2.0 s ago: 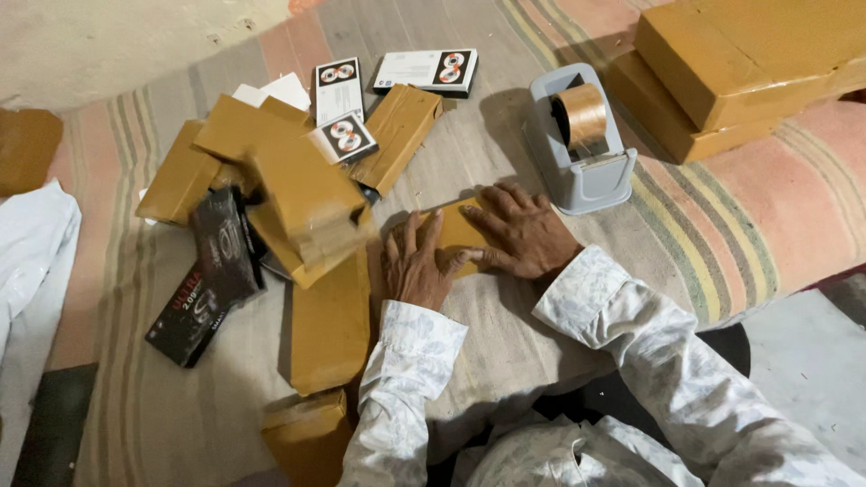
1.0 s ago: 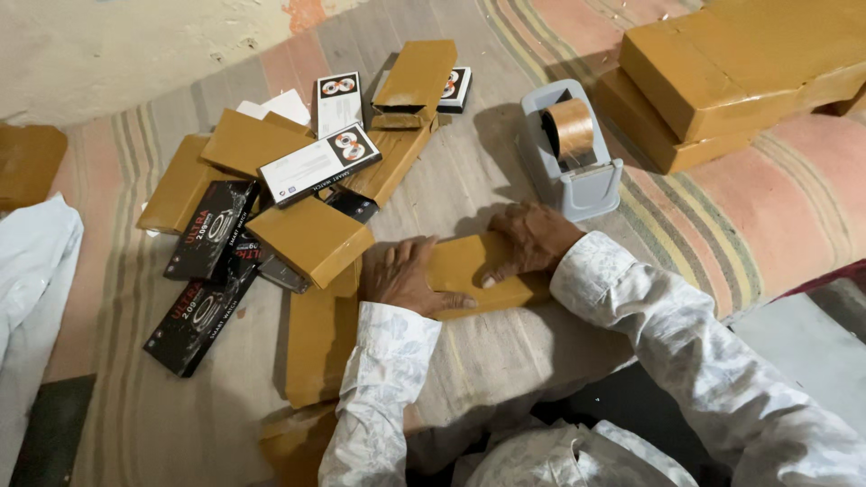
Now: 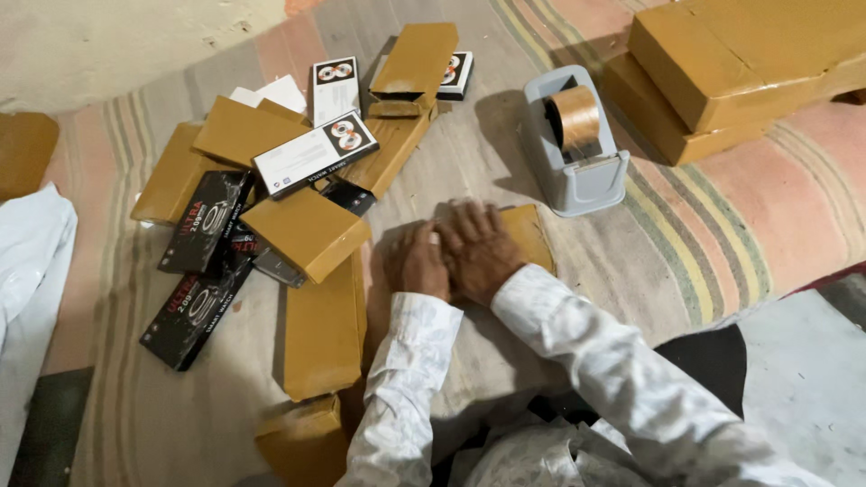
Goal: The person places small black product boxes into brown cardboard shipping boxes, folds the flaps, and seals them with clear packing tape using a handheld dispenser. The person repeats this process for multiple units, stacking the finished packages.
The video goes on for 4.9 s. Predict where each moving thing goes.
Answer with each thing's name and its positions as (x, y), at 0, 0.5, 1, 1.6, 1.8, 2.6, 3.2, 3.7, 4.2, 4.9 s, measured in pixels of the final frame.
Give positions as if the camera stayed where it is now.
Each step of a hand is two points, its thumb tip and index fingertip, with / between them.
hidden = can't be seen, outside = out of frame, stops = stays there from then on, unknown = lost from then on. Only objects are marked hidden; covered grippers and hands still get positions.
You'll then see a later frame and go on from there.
sealed brown cardboard box: (487, 249) (469, 257) (469, 257) (471, 251) (471, 250) (473, 252) (502, 257) outside hidden hidden
brown cardboard box with torn end flap: (414, 62) (414, 62) (414, 62) (414, 62) (414, 62) (414, 62) (414, 62) (414, 62) (414, 62) (392, 76)
left hand: (437, 238)/(433, 223) (454, 245)/(419, 232) (440, 233)/(414, 226) (443, 240)/(416, 224) (441, 238)/(416, 221) (436, 240)/(408, 221) (353, 265)/(382, 237) (400, 254)/(408, 253) (417, 238)/(420, 241) (409, 136)/(408, 125)
right hand: (443, 261)/(441, 221) (480, 231)/(496, 203) (499, 215)/(514, 203) (500, 222)/(510, 195) (473, 233)/(509, 192) (476, 232)/(513, 198) (570, 290)/(569, 219) outside unknown

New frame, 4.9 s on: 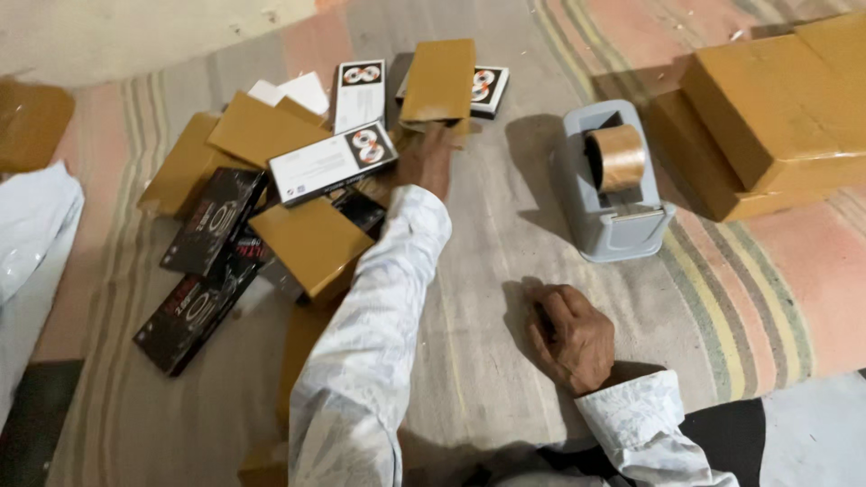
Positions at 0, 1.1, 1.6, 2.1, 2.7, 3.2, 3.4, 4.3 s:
brown cardboard box with torn end flap: (438, 84) (510, 264) (508, 259) (501, 268) (513, 270) (520, 258) (522, 259) (526, 252)
black smartwatch box with white back: (333, 162) (333, 162) (333, 162) (333, 162) (333, 162) (333, 162) (386, 143) (430, 150)
brown cardboard box with tape remnants: outside outside outside outside (287, 258) (289, 194) stops
left hand: (446, 146)/(446, 135) (394, 366)/(357, 341) (371, 388)/(328, 354) outside (224, 315)/(227, 301) (373, 189)/(372, 182) (460, 173)/(441, 136) (498, 179)/(456, 100)
right hand: (535, 320)/(536, 297) (550, 312)/(564, 294) (549, 305)/(559, 294) (543, 311)/(551, 295) (546, 313)/(555, 292) (548, 309)/(559, 287) stops

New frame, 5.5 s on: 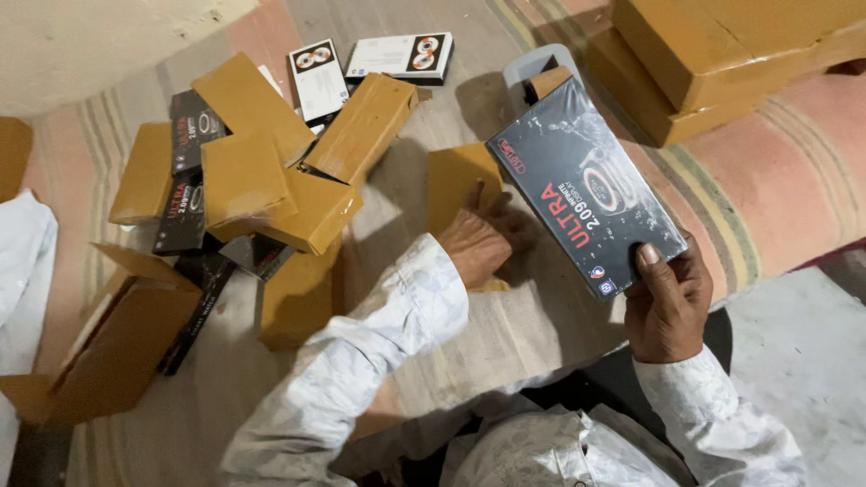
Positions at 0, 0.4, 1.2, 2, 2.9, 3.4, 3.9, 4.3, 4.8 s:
brown cardboard box with torn end flap: (463, 203) (415, 202) (490, 186) (443, 244) (458, 252) (431, 257) (422, 222) (453, 217) (456, 227)
black smartwatch box with white back: (586, 187) (636, 174) (698, 352) (566, 378) (633, 147) (578, 211) (432, 208) hidden hidden
left hand: (505, 253)/(520, 242) (482, 199)/(482, 205) (485, 138)/(485, 128) (450, 180)/(444, 162) (461, 186)/(473, 196) (434, 192)/(465, 181) (371, 158)/(378, 163) (412, 188)/(398, 181) (394, 198)/(396, 175)
right hand: (652, 249)/(658, 220) (724, 237)/(711, 206) (701, 218)/(633, 223) (521, 263)/(500, 223) (834, 131)/(780, 154) (700, 112)/(720, 105) (482, 247)/(522, 155) (490, 198)/(485, 174) (493, 173)/(468, 173)

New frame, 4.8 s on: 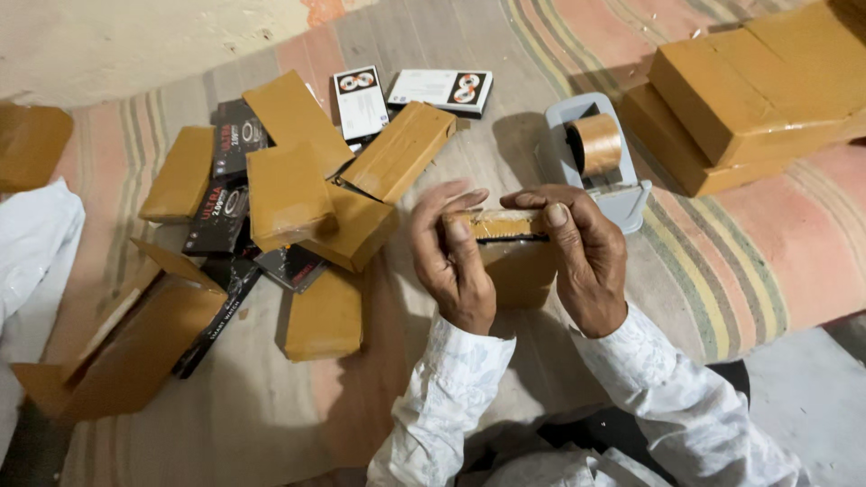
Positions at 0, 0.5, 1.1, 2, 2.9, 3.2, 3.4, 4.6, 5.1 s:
brown cardboard box with torn end flap: (511, 257) (511, 251) (457, 208) (471, 250) (468, 255) (462, 263) (460, 276) (469, 255) (495, 266)
strip of clear tape: hidden hidden hidden (590, 161) (603, 218) (581, 241) (575, 249) (529, 253) (513, 235)
left hand: (456, 222)/(455, 199) (523, 255)/(471, 210) (507, 254)/(524, 173) (577, 227)/(535, 191) (573, 235)/(534, 202) (565, 241)/(532, 207) (548, 289)/(521, 230) (504, 292)/(480, 208) (524, 269)/(456, 208)
right hand: (554, 207)/(524, 204) (567, 246)/(535, 210) (585, 255)/(557, 241) (597, 150)/(614, 162) (614, 206)/(613, 227) (600, 232)/(600, 248) (602, 259)/(605, 274) (542, 295)/(575, 243) (537, 264)/(543, 194)

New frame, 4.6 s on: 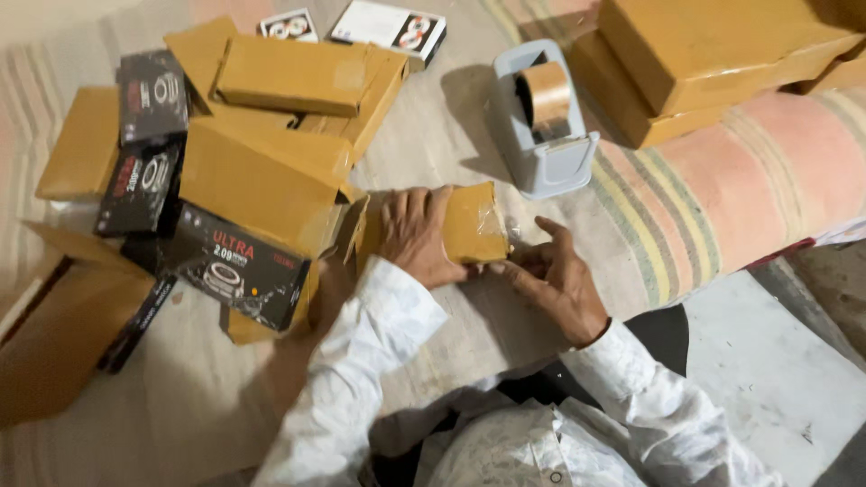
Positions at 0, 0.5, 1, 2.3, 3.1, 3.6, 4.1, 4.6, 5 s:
brown cardboard box with torn end flap: (436, 227) (464, 235) (457, 247) (469, 254) (482, 255) (469, 254) (471, 257) stops
strip of clear tape: (495, 225) (482, 203) (453, 220) (484, 235) hidden hidden hidden hidden hidden
left hand: (471, 265)/(446, 179) (494, 237)/(424, 175) (442, 230)/(420, 220) (462, 269)/(413, 233) (453, 238)/(445, 217) (447, 256)/(438, 222) (449, 223)/(430, 229) (452, 240)/(433, 226) (460, 308)/(450, 241)
right hand: (509, 265)/(540, 214) (505, 233)/(511, 161) (466, 226)/(478, 212) (551, 213)/(525, 201) (465, 240)/(478, 213) (459, 248)/(470, 210) (490, 231)/(494, 217) (492, 233)/(495, 219) (493, 311)/(488, 232)

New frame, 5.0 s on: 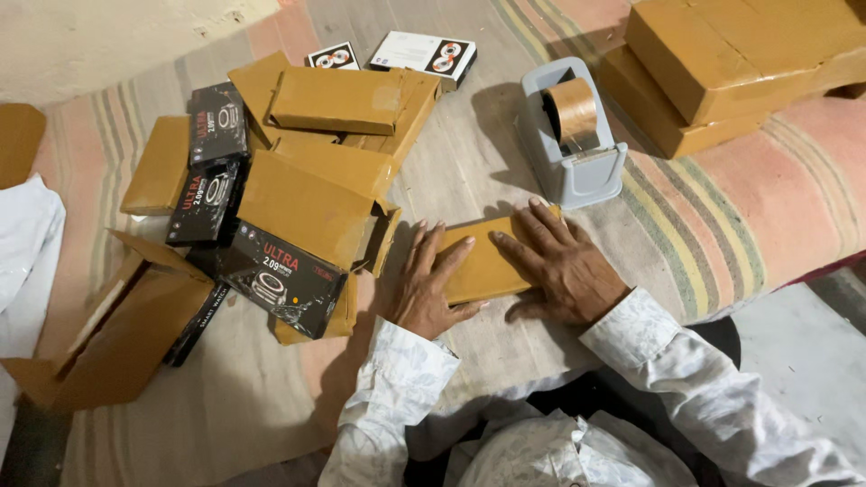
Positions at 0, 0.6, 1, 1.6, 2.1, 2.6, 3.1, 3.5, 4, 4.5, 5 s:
brown cardboard box with torn end flap: (490, 257) (480, 257) (474, 258) (479, 260) (474, 254) (474, 257) (467, 211) (456, 231) (671, 25) (660, 52) (660, 52)
left hand: (478, 305)/(465, 239) (453, 230)/(439, 222) (455, 263)/(425, 234) (457, 230)/(444, 234) (464, 239)/(442, 239) (455, 230)/(440, 225) (436, 198)/(430, 193) (394, 210)/(399, 201) (416, 226)/(420, 223) (425, 228)/(425, 226) (443, 263)/(437, 249)
right hand: (509, 306)/(502, 228) (482, 237)/(510, 203) (483, 243)/(506, 206) (486, 232)/(501, 217) (483, 243)/(494, 211) (476, 222)/(501, 202) (481, 191)/(482, 172) (487, 274)/(473, 195) (676, 127)/(737, 50) unknown

